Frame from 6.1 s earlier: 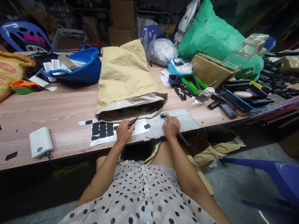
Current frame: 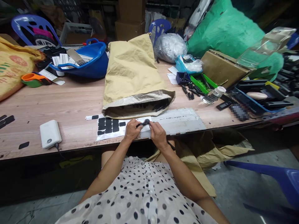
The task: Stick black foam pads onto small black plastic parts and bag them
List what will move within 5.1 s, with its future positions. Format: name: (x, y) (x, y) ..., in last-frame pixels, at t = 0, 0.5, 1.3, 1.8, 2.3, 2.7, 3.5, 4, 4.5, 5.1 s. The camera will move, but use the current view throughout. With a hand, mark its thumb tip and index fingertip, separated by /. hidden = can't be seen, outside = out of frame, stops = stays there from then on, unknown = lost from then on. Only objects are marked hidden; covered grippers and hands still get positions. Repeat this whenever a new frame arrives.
small hammer with black handle: (148, 123) (173, 115) (174, 114) (173, 114) (173, 115) (173, 115) (147, 122) (145, 123) (151, 120) (171, 115)
slim black plastic part: (142, 124) (144, 124) (142, 149) hidden hidden hidden hidden hidden hidden hidden
left hand: (141, 126)/(143, 124) (143, 127)/(143, 124) (140, 152)/(140, 152) (148, 110)/(146, 109) (144, 109)/(144, 110) (141, 125)/(141, 123) stops
right hand: (151, 125)/(147, 122) (175, 119)/(173, 114) (175, 118)/(174, 114) (175, 119)/(174, 115) (174, 119)/(173, 115) (174, 119)/(174, 115) (151, 125)/(145, 122) (149, 126)/(143, 122) (154, 124)/(150, 120) (173, 120)/(172, 115)

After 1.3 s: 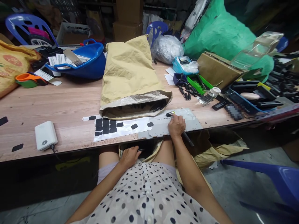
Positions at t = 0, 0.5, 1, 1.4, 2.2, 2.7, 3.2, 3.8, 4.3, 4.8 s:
small hammer with black handle: (171, 114) (170, 115) (170, 115) (170, 115) (145, 123) (143, 124) (149, 121) (169, 116) stops
slim black plastic part: hidden hidden hidden (140, 123) (139, 125) (138, 124) (140, 124) (141, 123) (140, 151) hidden
left hand: (138, 153)/(138, 153) (145, 110)/(144, 110) (142, 110)/(142, 111) (138, 126)/(139, 124) (139, 127)/(140, 124) (139, 126)/(140, 124) (139, 126)/(140, 124) (140, 125)/(140, 124) (137, 153)/(138, 152) (155, 122)/(155, 123)
right hand: (172, 119)/(171, 115) (172, 119)/(171, 115) (172, 119)/(171, 115) (172, 119)/(171, 115) (148, 126)/(143, 122) (146, 126)/(141, 123) (152, 125)/(147, 120) (170, 120)/(169, 116) stops

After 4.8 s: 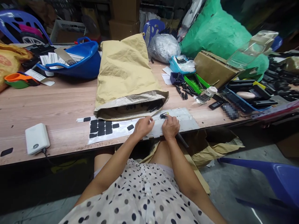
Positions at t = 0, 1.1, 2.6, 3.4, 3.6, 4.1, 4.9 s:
small hammer with black handle: (165, 116) (164, 115) (160, 116) (171, 112) stops
slim black plastic part: hidden (136, 122) (136, 123) (136, 127) (143, 151) hidden hidden
left hand: (152, 122)/(153, 123) (136, 125)/(137, 123) (135, 126)/(136, 124) (137, 129)/(137, 127) (141, 151)/(142, 150) (145, 158)/(145, 158) (150, 111)/(150, 109)
right hand: (167, 120)/(166, 116) (167, 120)/(165, 116) (162, 120)/(159, 115) (173, 116)/(171, 112) stops

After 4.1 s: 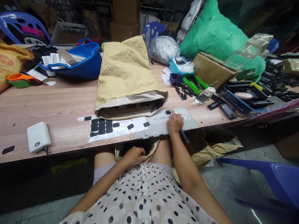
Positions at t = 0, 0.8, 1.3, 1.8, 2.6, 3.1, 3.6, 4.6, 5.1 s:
small hammer with black handle: (171, 112) (170, 112) (170, 112) (152, 116) (144, 119) (164, 114) (168, 113) stops
slim black plastic part: hidden (151, 109) (137, 121) (136, 122) (137, 123) (138, 123) (137, 122) hidden hidden
left hand: (145, 157)/(145, 157) (150, 111)/(150, 110) (137, 123)/(137, 120) (136, 124)/(137, 122) (137, 124)/(138, 123) (138, 125)/(138, 122) (138, 124)/(138, 123) (139, 152)/(138, 154) (135, 109)/(135, 110)
right hand: (172, 117)/(170, 113) (172, 117)/(170, 113) (172, 117)/(171, 113) (156, 121)/(152, 116) (147, 124)/(142, 119) (167, 120)/(165, 114) (170, 117)/(169, 113) stops

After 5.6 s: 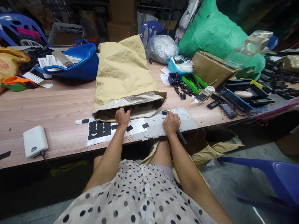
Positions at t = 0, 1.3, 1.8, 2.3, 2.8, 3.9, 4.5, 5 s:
small hammer with black handle: (166, 113) (142, 121) (143, 119) (161, 116) (170, 112) stops
right hand: (168, 117)/(168, 113) (145, 125)/(140, 121) (145, 124)/(141, 119) (163, 120)/(160, 115) (172, 116)/(170, 112) stops

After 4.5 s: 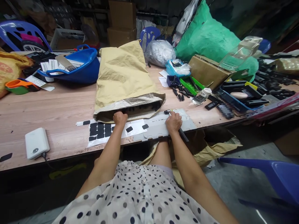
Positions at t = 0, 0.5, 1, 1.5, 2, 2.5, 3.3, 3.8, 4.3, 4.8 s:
small hammer with black handle: (168, 113) (168, 113) (168, 113) (142, 121) (143, 122) (163, 114) stops
slim black plastic part: hidden (133, 123) (136, 125) (135, 125) (136, 125) (137, 125) (145, 153) hidden hidden hidden
left hand: (124, 114)/(124, 115) (133, 124)/(132, 122) (136, 126)/(136, 125) (135, 126)/(136, 125) (136, 126)/(136, 126) (137, 127)/(137, 124) (144, 153)/(146, 153) (143, 141)/(142, 143) unknown
right hand: (170, 117)/(170, 113) (171, 117)/(170, 113) (170, 117)/(168, 113) (143, 126)/(139, 122) (145, 126)/(141, 121) (165, 119)/(162, 115) (167, 116)/(165, 113) stops

